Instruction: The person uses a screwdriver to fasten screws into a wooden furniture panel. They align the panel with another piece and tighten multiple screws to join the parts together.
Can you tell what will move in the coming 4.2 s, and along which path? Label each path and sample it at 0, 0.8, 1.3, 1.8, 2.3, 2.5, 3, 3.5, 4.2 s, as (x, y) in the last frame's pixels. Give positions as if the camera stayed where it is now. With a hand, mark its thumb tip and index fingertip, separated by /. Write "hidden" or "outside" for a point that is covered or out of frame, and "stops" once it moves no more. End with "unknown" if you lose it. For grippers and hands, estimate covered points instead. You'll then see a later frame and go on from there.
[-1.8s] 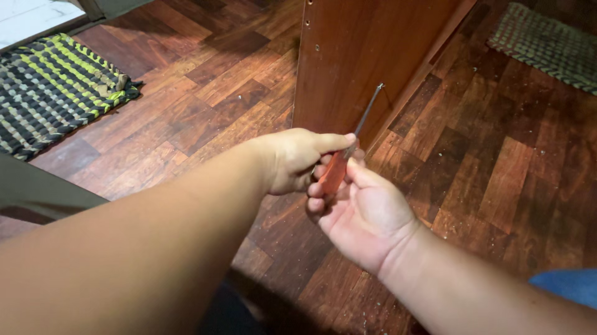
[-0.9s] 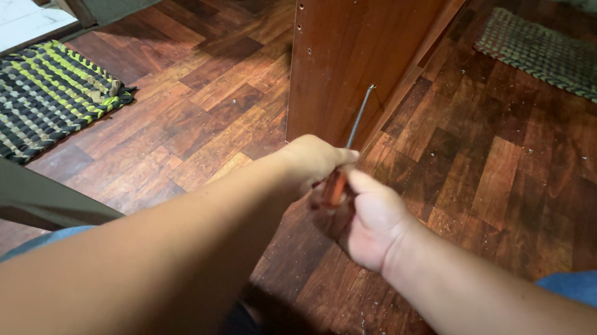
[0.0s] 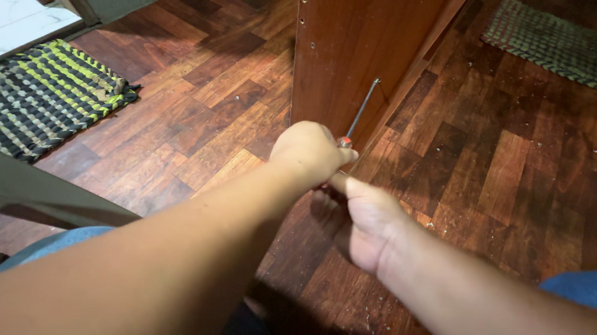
left hand: (352, 156)/(330, 165) (352, 166)/(332, 181) (350, 171)/(331, 169) (359, 158)/(349, 175) (355, 139)/(349, 156) (335, 143)/(321, 158) (349, 130)/(356, 160) (361, 139)/(358, 163) (355, 139)/(364, 161)
right hand: (331, 172)/(328, 182) (326, 170)/(327, 181) (327, 179)/(325, 183) (335, 168)/(329, 178) (344, 149)/(328, 161) (317, 171)/(300, 179) (333, 154)/(320, 159) (333, 157)/(325, 166) (341, 158)/(329, 164)

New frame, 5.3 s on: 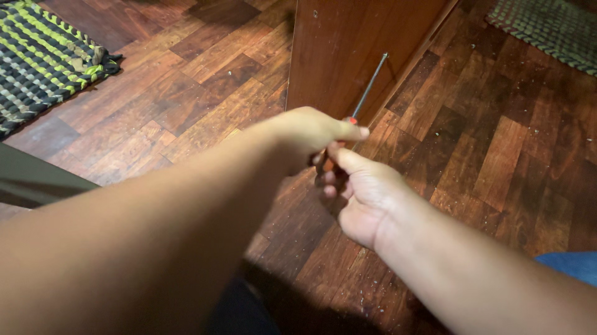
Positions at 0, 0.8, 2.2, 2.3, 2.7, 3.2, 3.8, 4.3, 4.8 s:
left hand: (363, 133)/(341, 150) (349, 109)/(361, 132) (360, 116)/(356, 135) (353, 132)/(337, 148) (364, 106)/(377, 131) (362, 136)/(342, 153) (353, 124)/(332, 141) (353, 113)/(345, 132) (342, 100)/(353, 128)
right hand: (330, 141)/(329, 153) (337, 132)/(324, 140) (343, 144)/(330, 145) (338, 143)/(333, 151) (359, 121)/(338, 133) (331, 141)/(327, 152) (327, 137)/(326, 144) (338, 138)/(323, 141) (349, 114)/(333, 124)

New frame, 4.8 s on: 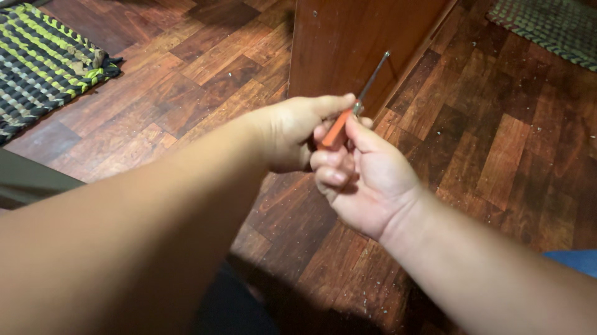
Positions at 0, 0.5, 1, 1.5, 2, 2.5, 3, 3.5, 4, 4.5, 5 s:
left hand: (346, 99)/(357, 127) (356, 112)/(338, 129) (360, 115)/(363, 139) (355, 94)/(347, 126) (354, 115)/(333, 129) (351, 110)/(332, 128) (363, 106)/(359, 131) (356, 104)/(362, 133) (359, 105)/(347, 130) (357, 105)/(341, 127) (361, 98)/(358, 119)
right hand: (352, 113)/(336, 122) (324, 130)/(319, 143) (343, 133)/(325, 146) (342, 123)/(323, 134) (330, 135)/(324, 147) (323, 132)/(320, 137) (340, 114)/(328, 127) (353, 114)/(340, 136) (338, 113)/(333, 131) (328, 118)/(326, 128) (349, 129)/(335, 136)

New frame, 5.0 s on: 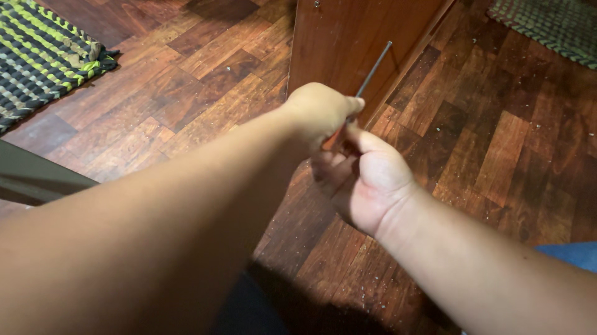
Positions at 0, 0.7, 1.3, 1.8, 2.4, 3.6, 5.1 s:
red-handled screwdriver: (355, 100) (351, 104) (338, 116) (309, 127) (159, 63) hidden hidden
small metal screw: (390, 43) (391, 54) (384, 61) (384, 61) hidden hidden hidden
left hand: (364, 94)/(361, 115) (352, 97)/(354, 125) (352, 104)/(341, 136) (287, 92)/(296, 108) (7, 34)/(30, 104) unknown
right hand: (352, 125)/(338, 133) (343, 122)/(328, 120) (328, 123)/(302, 138) (291, 135)/(270, 145) (150, 127)/(132, 143) unknown

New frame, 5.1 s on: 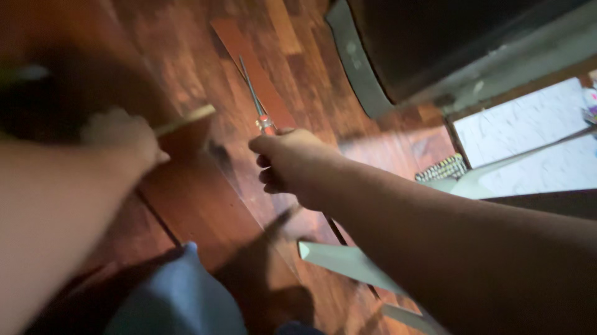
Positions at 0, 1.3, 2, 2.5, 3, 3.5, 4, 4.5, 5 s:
red-handled screwdriver: (264, 122) (357, 188) (496, 293) outside outside outside outside hidden hidden
long wooden board with upright divider: (201, 200) (355, 102) (391, 240) (372, 266) outside outside outside hidden hidden
left hand: (166, 159)/(139, 138) (335, 64)/(328, 55) (390, 146)/(379, 130) (384, 172)/(372, 154) outside outside outside unknown
right hand: (252, 145)/(259, 151) (351, 209)/(353, 218) (471, 313)/(462, 300) outside outside outside outside unknown

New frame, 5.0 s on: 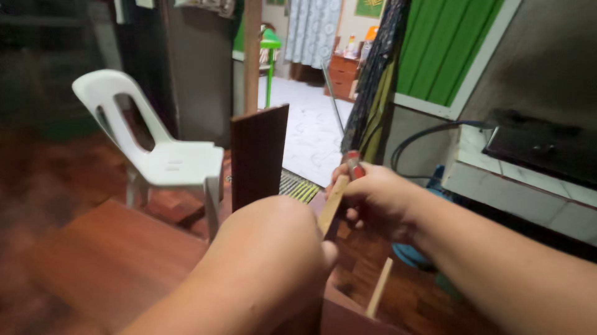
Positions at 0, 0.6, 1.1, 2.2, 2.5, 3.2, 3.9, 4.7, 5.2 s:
red-handled screwdriver: (352, 158) (520, 164) outside (582, 199) (596, 207) outside (584, 319) (489, 309) (441, 288)
long wooden board with upright divider: (173, 274) (334, 308) (440, 291) outside outside outside stops
small metal screw: hidden hidden hidden hidden hidden hidden (441, 315) (423, 315) hidden
left hand: (324, 256)/(296, 262) (556, 291)/(518, 300) outside outside/(592, 272) outside/(588, 269) (526, 259)/(528, 264) (434, 305)/(440, 299) (416, 298)/(424, 299) (417, 280)/(409, 281)
right hand: (334, 193)/(335, 184) (500, 203)/(492, 187) outside (563, 222)/(552, 211) (581, 226)/(577, 216) outside (579, 319)/(575, 333) (476, 311)/(473, 317) (427, 291)/(426, 291)

